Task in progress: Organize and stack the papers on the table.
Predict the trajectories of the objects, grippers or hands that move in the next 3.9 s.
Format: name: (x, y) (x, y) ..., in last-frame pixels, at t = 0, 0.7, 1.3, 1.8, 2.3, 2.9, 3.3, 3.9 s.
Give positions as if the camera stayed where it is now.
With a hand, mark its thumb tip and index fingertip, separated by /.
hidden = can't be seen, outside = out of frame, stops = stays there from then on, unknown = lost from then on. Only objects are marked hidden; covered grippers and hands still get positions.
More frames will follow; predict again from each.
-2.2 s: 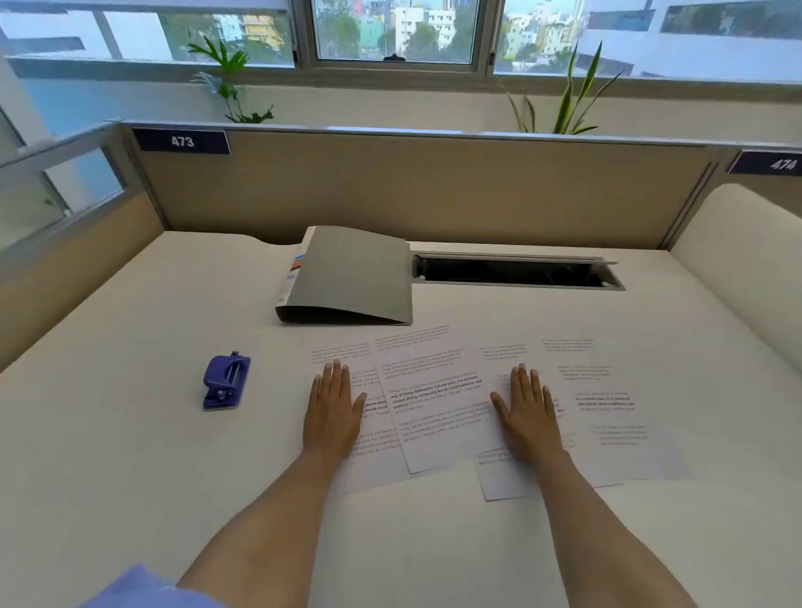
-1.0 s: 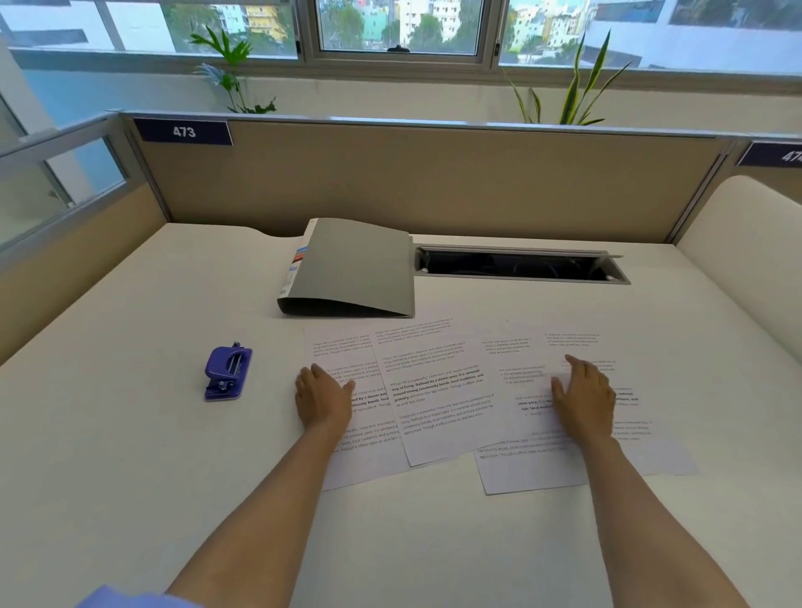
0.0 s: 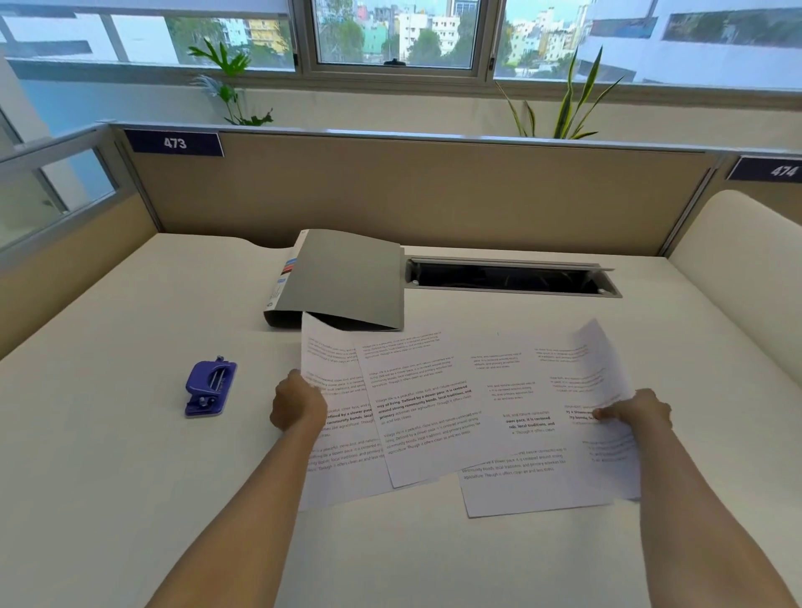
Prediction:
printed paper sheet: (345, 416) (304, 333) (328, 360) (319, 381) hidden hidden hidden hidden
printed paper sheet: (595, 411) (610, 283) (408, 324) (381, 372) (305, 334) (265, 384) (269, 376) (290, 369)
left hand: (311, 388)/(303, 387) (250, 277)/(252, 272) (328, 335)/(342, 328) (323, 328)/(347, 333) (285, 313)/(278, 298) (265, 345)/(262, 331) (259, 351)/(260, 339) (271, 343)/(277, 334)
right hand: (595, 417)/(633, 408) (661, 230)/(661, 220) (478, 323)/(478, 322) (427, 369)/(441, 348) (365, 346)/(369, 332) (349, 369)/(352, 361) (351, 370)/(355, 358) (441, 357)/(449, 350)

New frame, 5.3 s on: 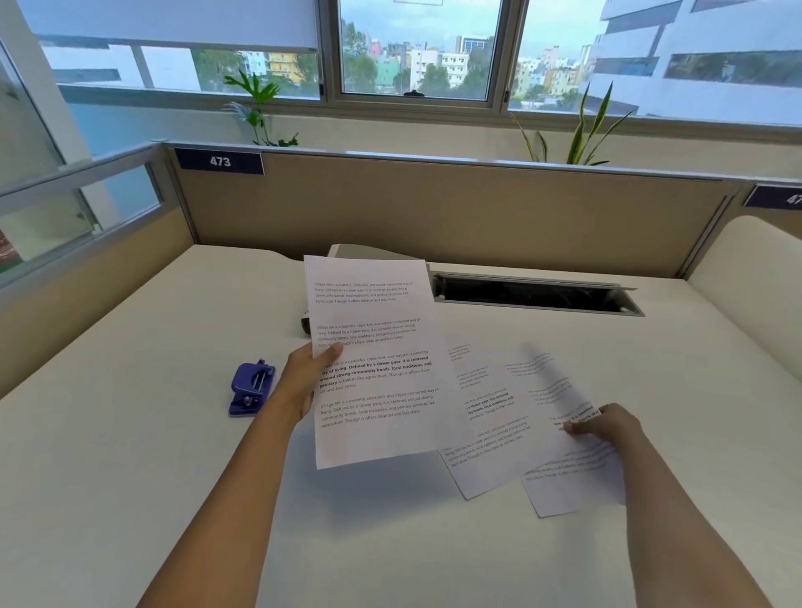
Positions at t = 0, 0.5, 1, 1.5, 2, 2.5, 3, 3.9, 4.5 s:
printed paper sheet: (378, 360) (397, 361) (409, 356) (367, 379) hidden hidden hidden hidden hidden
printed paper sheet: (566, 426) (576, 384) (540, 260) (446, 342) (442, 355) (518, 308) (606, 298) (600, 320) (593, 337)
left hand: (343, 344)/(346, 339) (356, 346)/(362, 340) (376, 343)/(382, 337) (391, 336)/(402, 327) (386, 309)/(413, 321) (480, 304)/(479, 297) (554, 297)/(550, 293) (543, 304)/(540, 305) (456, 392)/(400, 385)
right hand: (561, 432)/(595, 429) (618, 344)/(617, 336) (602, 242)/(602, 231) (496, 331)/(508, 320) (477, 357)/(480, 341) (547, 325)/(545, 315) (622, 322)/(624, 314) (619, 341)/(617, 333) (617, 346)/(617, 337)

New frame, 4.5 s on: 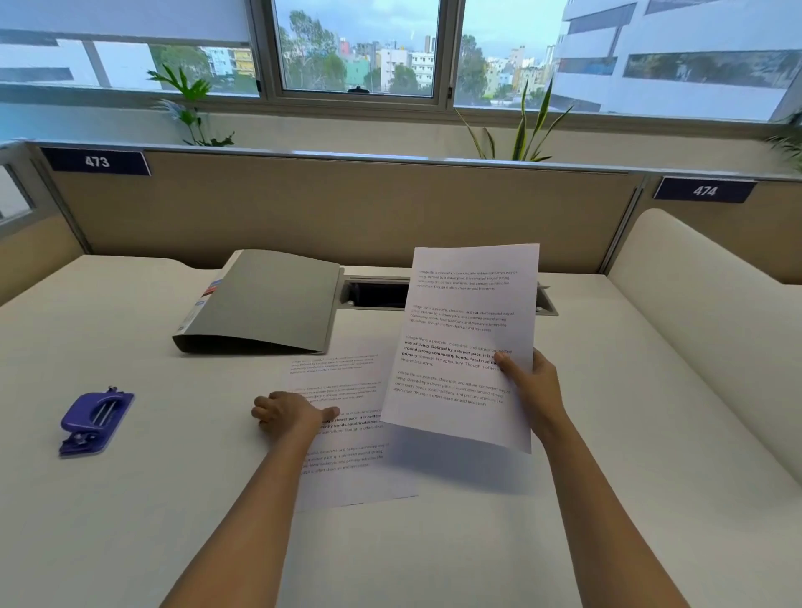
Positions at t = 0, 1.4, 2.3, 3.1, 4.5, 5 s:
printed paper sheet: (464, 347) (420, 436) hidden hidden hidden hidden
printed paper sheet: (351, 422) (407, 332) (400, 417) (404, 332) (403, 336) (405, 339)
left hand: (337, 412)/(276, 407) (352, 314)/(355, 311) (367, 390)/(357, 380) (355, 313)/(356, 309) (359, 322)/(360, 312) (348, 321)/(349, 311)
right hand: (497, 354)/(499, 344) (455, 369)/(454, 356) (434, 405)/(442, 401) (451, 343)/(451, 333) (440, 345)/(443, 336) (450, 340)/(451, 333)

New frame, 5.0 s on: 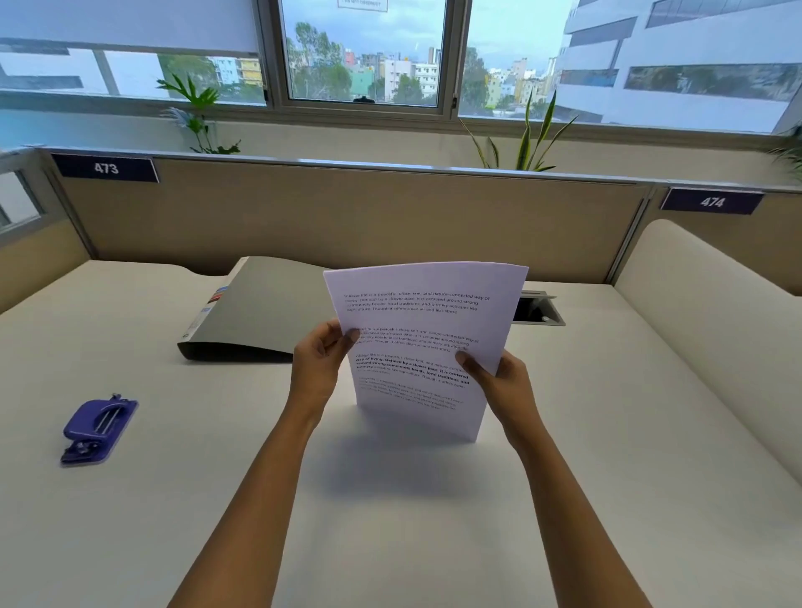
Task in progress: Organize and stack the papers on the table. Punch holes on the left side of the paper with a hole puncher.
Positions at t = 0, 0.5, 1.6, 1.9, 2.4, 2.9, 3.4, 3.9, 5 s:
printed paper sheet: (421, 352) (416, 346) (346, 374) (311, 386) (296, 397) (290, 386) (306, 378) (306, 372) (304, 365)
blue hole puncher: (99, 430) (99, 430) (99, 430) (99, 430) (109, 426) (155, 392) (221, 372) (238, 372) (233, 364)
left hand: (356, 330)/(357, 321) (358, 339)/(361, 332) (211, 370)/(219, 362) (114, 402)/(126, 389) (89, 420)/(83, 432) (133, 384)/(134, 383) (204, 362)/(205, 366) (221, 363)/(228, 366) (217, 353)/(228, 353)
right hand: (460, 351)/(460, 343) (457, 362)/(458, 351) (388, 372)/(393, 367) (352, 386)/(359, 380) (334, 400)/(342, 393) (331, 388)/(337, 382) (345, 377)/(352, 370) (347, 372)/(353, 366) (346, 372)/(349, 363)

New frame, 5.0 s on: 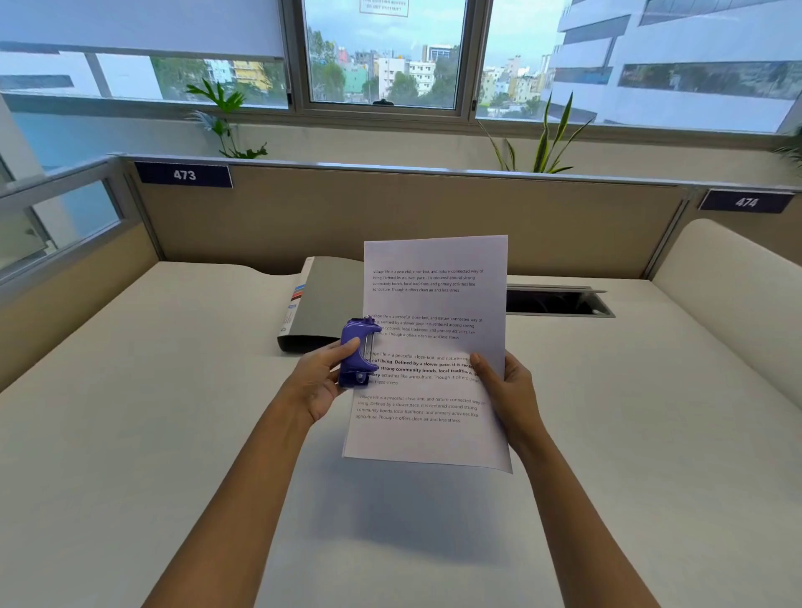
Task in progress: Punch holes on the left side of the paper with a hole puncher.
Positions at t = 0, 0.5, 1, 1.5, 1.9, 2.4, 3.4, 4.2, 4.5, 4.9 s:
printed paper sheet: (431, 351) (436, 349) (436, 348) (439, 346) (437, 345) (439, 346) (435, 343) (447, 347) stops
blue hole puncher: (358, 352) (361, 347) (362, 346) (364, 346) (362, 346) (362, 344) (358, 344) (255, 370) (220, 405) (206, 409)
left hand: (359, 341)/(364, 341) (359, 335)/(365, 335) (360, 334)/(365, 332) (363, 335)/(368, 332) (361, 336)/(364, 334) (360, 335)/(361, 330) (355, 338)/(356, 336) (250, 350)/(250, 355) (214, 382)/(203, 399) (207, 390)/(193, 403)

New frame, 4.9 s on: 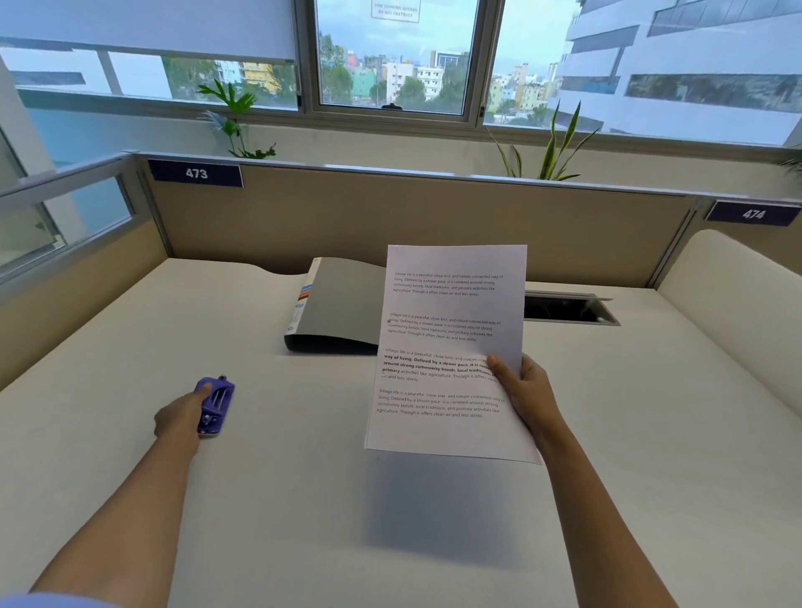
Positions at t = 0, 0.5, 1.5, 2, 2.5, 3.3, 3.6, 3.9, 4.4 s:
printed paper sheet: (452, 352) (457, 351) (465, 358) (458, 358) (458, 359) (478, 356) (509, 360) (524, 363) (574, 369)
left hand: (214, 386)/(199, 398) (204, 380)/(184, 376) (402, 337)/(405, 335) (399, 341)/(399, 337) (400, 355)/(395, 348) (425, 352)/(429, 355) (460, 393)/(461, 387) (479, 390)/(475, 384) (529, 387)/(521, 378)
right hand: (489, 357)/(487, 351) (495, 356)/(493, 351) (505, 361)/(504, 351) (498, 366)/(501, 352) (499, 374)/(498, 362) (523, 379)/(524, 374) (553, 379)/(554, 374) (568, 387)/(572, 380) (620, 402)/(626, 391)

